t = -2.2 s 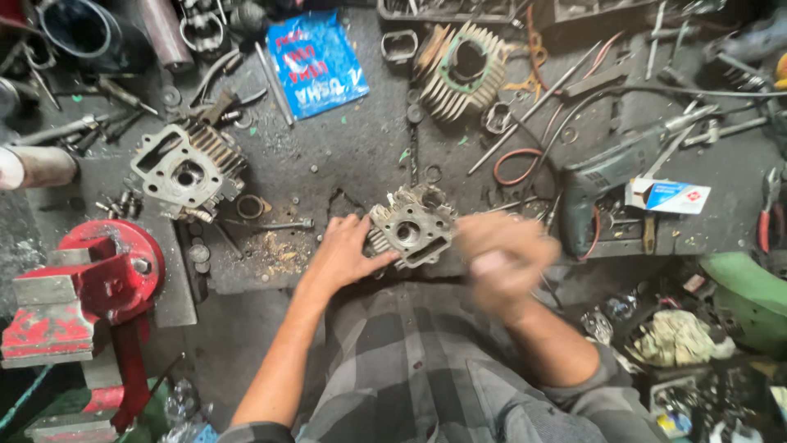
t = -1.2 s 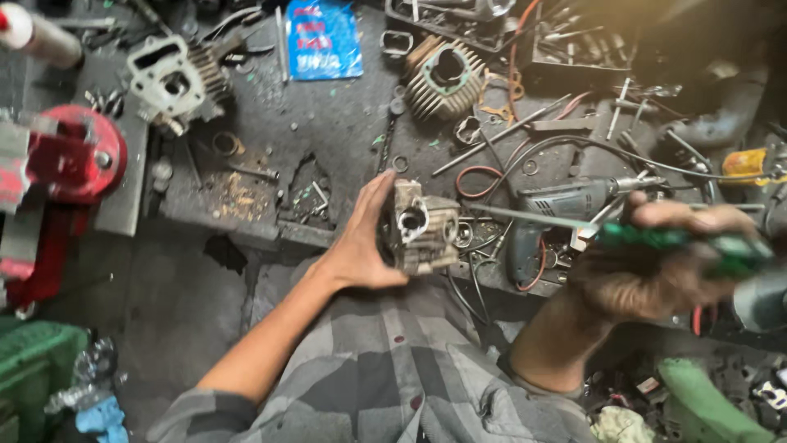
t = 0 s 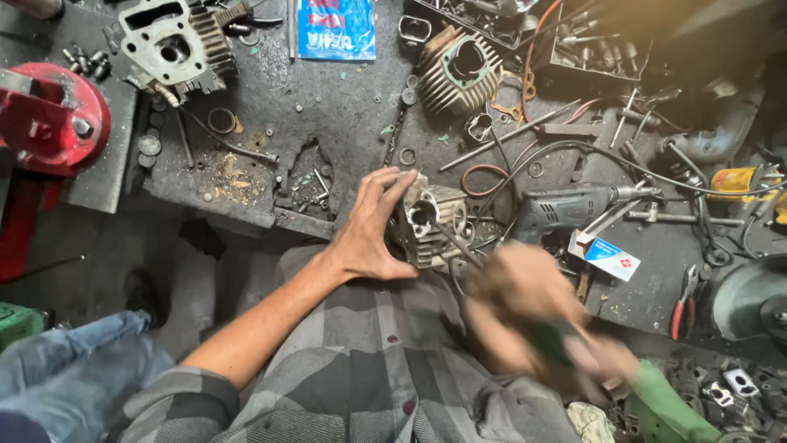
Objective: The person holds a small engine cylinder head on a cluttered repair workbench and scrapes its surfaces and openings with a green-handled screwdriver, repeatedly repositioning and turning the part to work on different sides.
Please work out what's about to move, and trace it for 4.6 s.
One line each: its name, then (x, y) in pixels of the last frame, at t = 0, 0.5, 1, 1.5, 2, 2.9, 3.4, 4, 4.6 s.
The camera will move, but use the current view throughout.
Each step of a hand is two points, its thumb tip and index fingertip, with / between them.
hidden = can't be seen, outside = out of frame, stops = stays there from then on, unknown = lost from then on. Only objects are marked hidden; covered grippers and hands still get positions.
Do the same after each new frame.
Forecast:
small silver engine cylinder head: (432, 224) (430, 227) (399, 236) (396, 239) (387, 233) (379, 227) (375, 241) (385, 246) (394, 248)
green-handled screwdriver: (516, 302) (505, 287) (553, 309) (483, 267) (464, 255) (532, 254) (481, 210) (445, 213) (439, 218)
left hand: (414, 266)/(412, 173) (407, 269)/(414, 180) (383, 280)/(389, 187) (375, 280)/(387, 194) (390, 277)/(371, 173) (381, 260)/(369, 169) (377, 280)/(370, 189) (397, 289)/(378, 192) (406, 292)/(389, 195)
right hand: (518, 364)/(518, 319) (498, 317)/(510, 297) (560, 360)/(544, 325) (538, 311)/(516, 282) (554, 311)/(521, 268) (561, 275)/(534, 253) (521, 213)/(498, 207) (500, 216)/(462, 225) (454, 215)/(435, 228)

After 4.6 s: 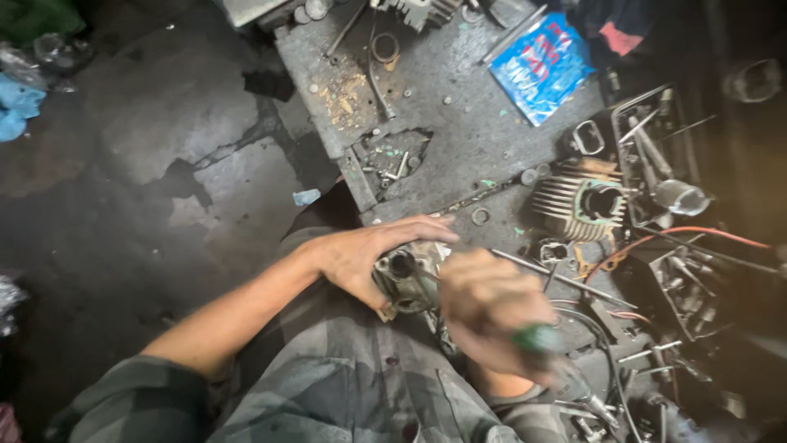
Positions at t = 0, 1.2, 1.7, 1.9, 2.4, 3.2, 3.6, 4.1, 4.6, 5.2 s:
small silver engine cylinder head: (409, 276) (413, 301) (425, 268) (422, 209) (434, 195) (447, 202) (448, 199) (447, 202) (442, 195) (430, 182)
green-handled screwdriver: (492, 311) outside outside outside (520, 365) (537, 243) (503, 272) (502, 274) (501, 258) (469, 253)
left hand: (383, 315)/(449, 235) (413, 315)/(451, 273) (444, 249)/(446, 219) (433, 200)/(426, 157) (422, 213)/(415, 166) (419, 235)/(399, 172) (422, 233)/(399, 170) (420, 235)/(400, 170) (417, 231)/(393, 170) (405, 218)/(386, 159)
right hand: (514, 328)/(475, 310) outside outside outside outside/(524, 389) (616, 291)/(552, 260) (557, 340)/(513, 301) (545, 340)/(497, 300) (559, 312)/(508, 289) (522, 304)/(472, 277)

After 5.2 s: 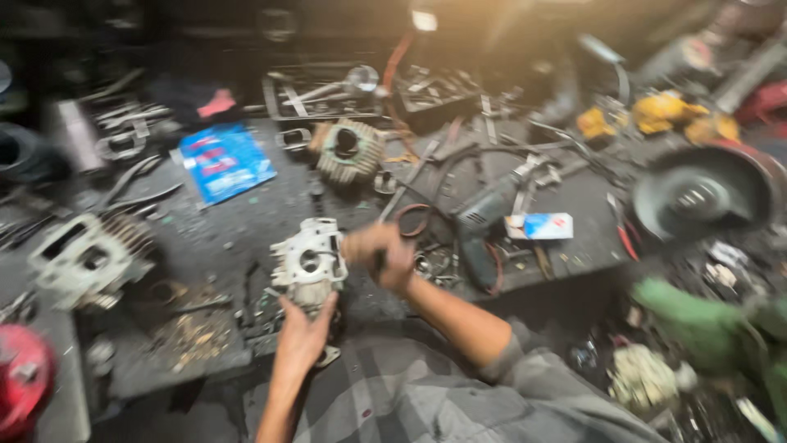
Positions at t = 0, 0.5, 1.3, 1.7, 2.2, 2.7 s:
small silver engine cylinder head: (309, 265) (307, 270) (329, 260) (328, 257) (317, 274) (335, 289)
green-handled screwdriver: (366, 256) (372, 242) (391, 223) (396, 209) (326, 203) (333, 220)
left hand: (333, 297)/(278, 299) (331, 302)/(276, 303) (349, 296)/(292, 297) (348, 291)/(290, 289) (324, 308)/(277, 289) (339, 325)/(301, 287)
right hand: (402, 237)/(381, 264) (411, 211)/(387, 247) (440, 204)/(412, 229) (433, 170)/(405, 196) (321, 202)/(321, 187) (411, 256)/(410, 247)

